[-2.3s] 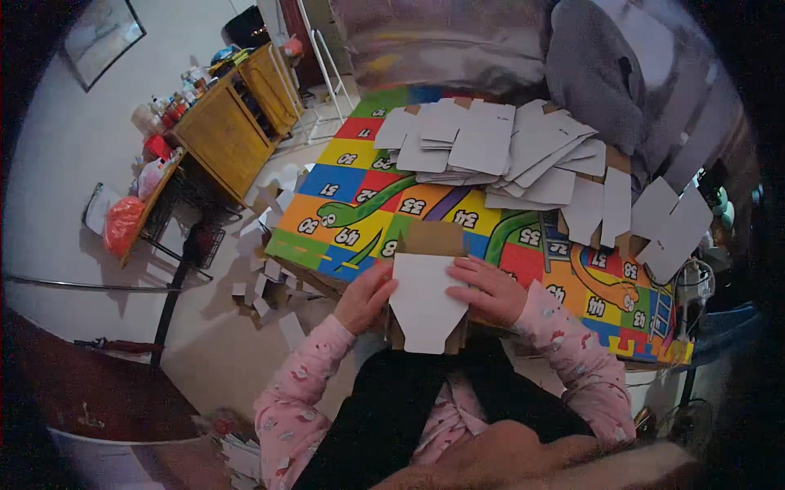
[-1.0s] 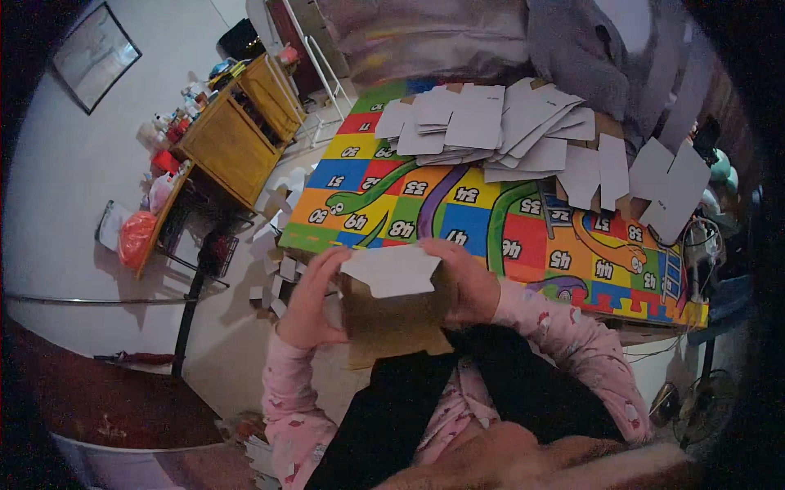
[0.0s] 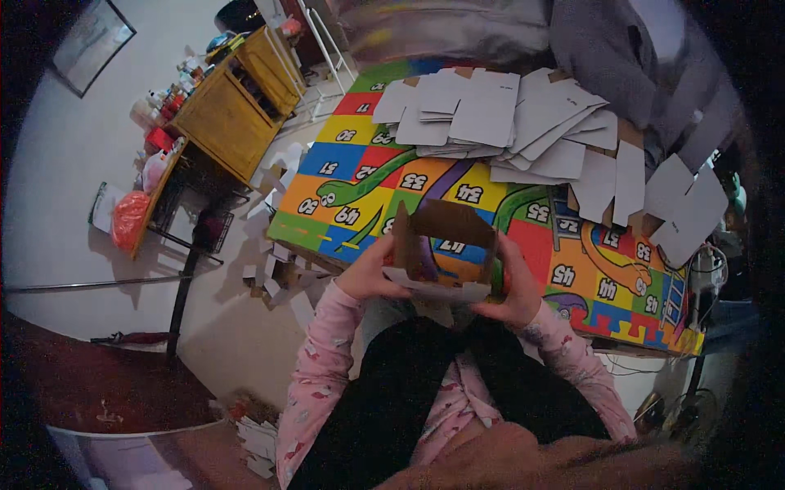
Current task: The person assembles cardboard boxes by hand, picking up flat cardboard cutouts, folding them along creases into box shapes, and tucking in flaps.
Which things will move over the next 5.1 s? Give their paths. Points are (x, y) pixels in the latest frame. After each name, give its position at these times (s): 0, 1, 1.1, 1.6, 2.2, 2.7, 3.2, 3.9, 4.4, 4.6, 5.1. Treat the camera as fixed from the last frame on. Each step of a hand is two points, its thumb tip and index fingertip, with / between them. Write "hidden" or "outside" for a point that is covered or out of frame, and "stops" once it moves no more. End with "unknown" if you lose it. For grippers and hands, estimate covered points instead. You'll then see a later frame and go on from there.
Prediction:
left hand: (409, 301)/(417, 236) (415, 299)/(420, 230) (415, 297)/(418, 227) (430, 271)/(406, 193) (432, 247)/(402, 180) (433, 247)/(404, 181) (430, 243)/(409, 185) (421, 236)/(406, 189) (412, 248)/(410, 218) stops
right hand: (473, 305)/(491, 230) (475, 312)/(494, 229) (475, 310)/(494, 222) (477, 300)/(491, 209) (473, 293)/(488, 204) (479, 259)/(494, 190) (476, 253)/(493, 191) (479, 256)/(496, 193) (479, 256)/(496, 193) (478, 256)/(496, 194) (472, 246)/(451, 199)

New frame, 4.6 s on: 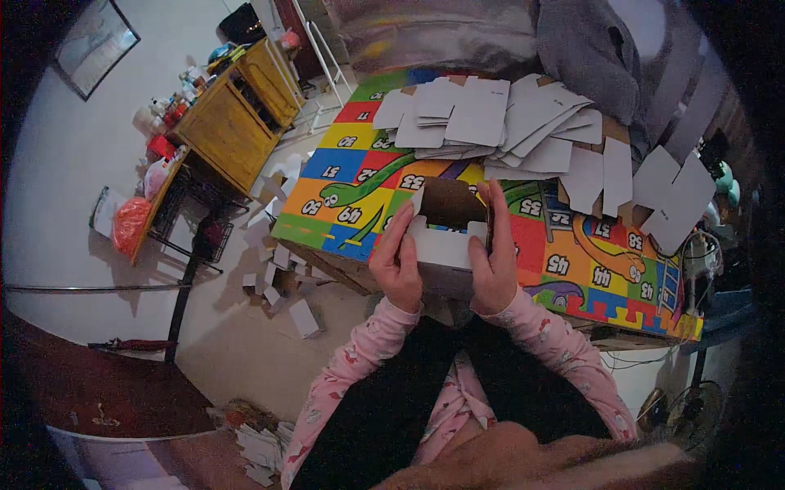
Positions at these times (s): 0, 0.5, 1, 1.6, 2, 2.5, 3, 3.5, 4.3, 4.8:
left hand: (412, 240)/(412, 212) (412, 240)/(413, 211) (414, 240)/(420, 214) (416, 235)/(425, 217) (419, 213)/(429, 197) (420, 219)/(434, 197) (423, 221)/(433, 201) (434, 236)/(439, 215) (452, 275)/(448, 232) (454, 273)/(452, 230)
right hand: (475, 245)/(490, 185) (469, 236)/(449, 191) (467, 232)/(449, 186) (465, 231)/(449, 187) (466, 230)/(453, 183) (473, 262)/(478, 214) (458, 269)/(462, 221) (457, 267)/(461, 221) (473, 221)/(461, 183) (465, 227)/(437, 195)

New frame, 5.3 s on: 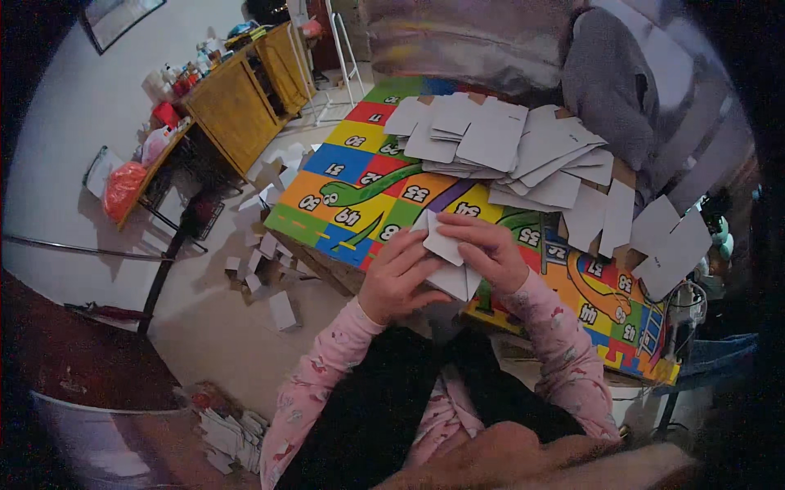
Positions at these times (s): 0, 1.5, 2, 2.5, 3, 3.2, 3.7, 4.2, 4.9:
white cardboard box: (444, 260) (408, 269) stops
left hand: (444, 293)/(444, 256) (420, 310)/(406, 245) (420, 311)/(403, 247) stops
right hand: (459, 255)/(442, 229) (417, 261)/(412, 236) (421, 264)/(419, 239) (424, 262)/(422, 237) (422, 259)/(422, 236) (423, 258)/(423, 236) (425, 258)/(424, 235) (421, 258)/(418, 241) (420, 248)/(421, 238)

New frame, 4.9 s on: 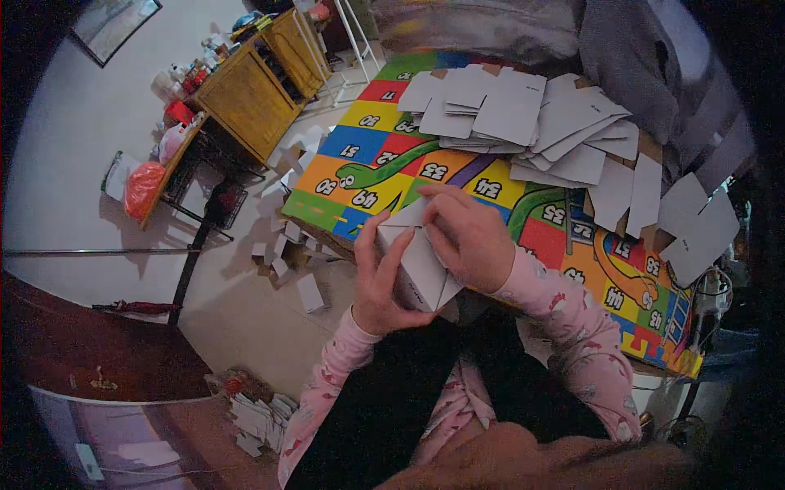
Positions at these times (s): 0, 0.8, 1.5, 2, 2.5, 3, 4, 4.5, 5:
white cardboard box: (420, 257) (418, 254) (412, 249) (412, 249) (415, 251) (416, 247) (421, 249) (389, 233) (394, 240)
right hand: (436, 230)/(435, 220) (436, 238)/(429, 215) (441, 250)/(418, 212) (443, 259)/(413, 199) (444, 262)/(415, 196) (439, 244)/(419, 183) (438, 226)/(422, 185) (425, 245)/(406, 193) (427, 226)/(425, 210)

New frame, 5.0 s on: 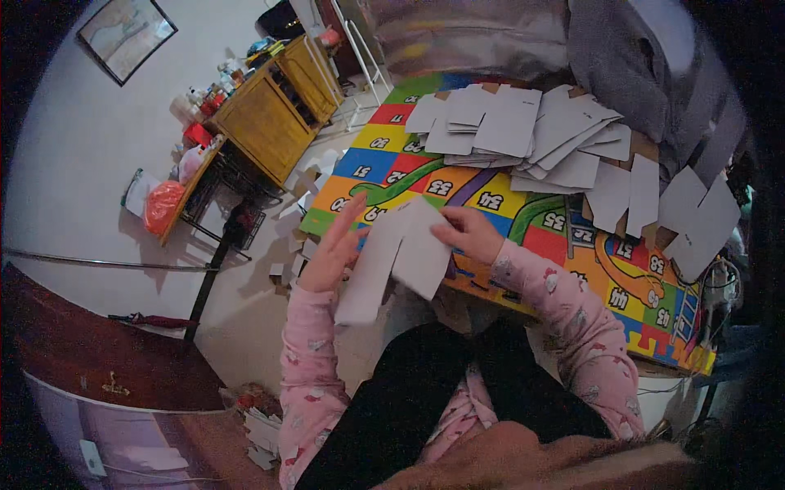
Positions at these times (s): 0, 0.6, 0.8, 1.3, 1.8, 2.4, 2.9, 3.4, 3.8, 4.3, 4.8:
white cardboard box: (402, 251) (436, 209) (436, 209) (435, 212) (434, 217) (435, 211) (434, 209) (433, 209) (434, 207) (447, 204) (444, 208)
left hand: (368, 238)/(367, 200) (402, 188)/(414, 193) (396, 196)/(406, 194) (423, 198)/(423, 180) (433, 219)/(432, 215) (439, 226)/(437, 222) (441, 231)/(439, 227) (450, 233)/(444, 229) (448, 241)/(441, 236) (454, 236)/(447, 229) (420, 168)/(412, 154)
right hand: (434, 238)/(432, 224) (474, 233)/(473, 204) (472, 249)/(465, 197) (465, 253)/(466, 199) (466, 253)/(465, 201) (462, 251)/(464, 199) (463, 252)/(466, 199) (463, 251)/(464, 197) (464, 249)/(464, 197) (473, 250)/(471, 195) (477, 255)/(471, 199)

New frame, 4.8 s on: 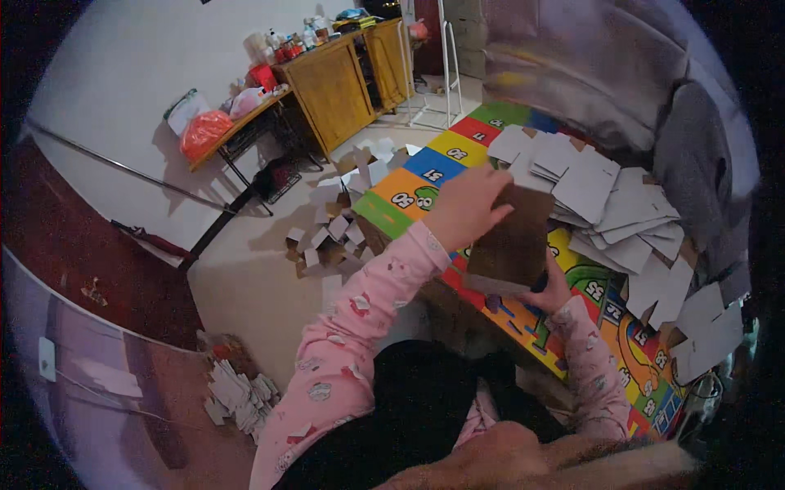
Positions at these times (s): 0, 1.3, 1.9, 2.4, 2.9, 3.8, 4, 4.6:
white cardboard box: (509, 243) (313, 323) (319, 237) hidden hidden hidden hidden hidden
left hand: (508, 198)/(505, 182) (295, 320)/(295, 328) (313, 232)/(307, 229) (345, 215)/(342, 206) (360, 253)/(360, 244) (406, 254)/(411, 245) (434, 253)/(442, 239) (488, 239)/(503, 226)
right hand: (518, 296)/(530, 241) (523, 292)/(522, 267) (528, 291)/(526, 268) unknown

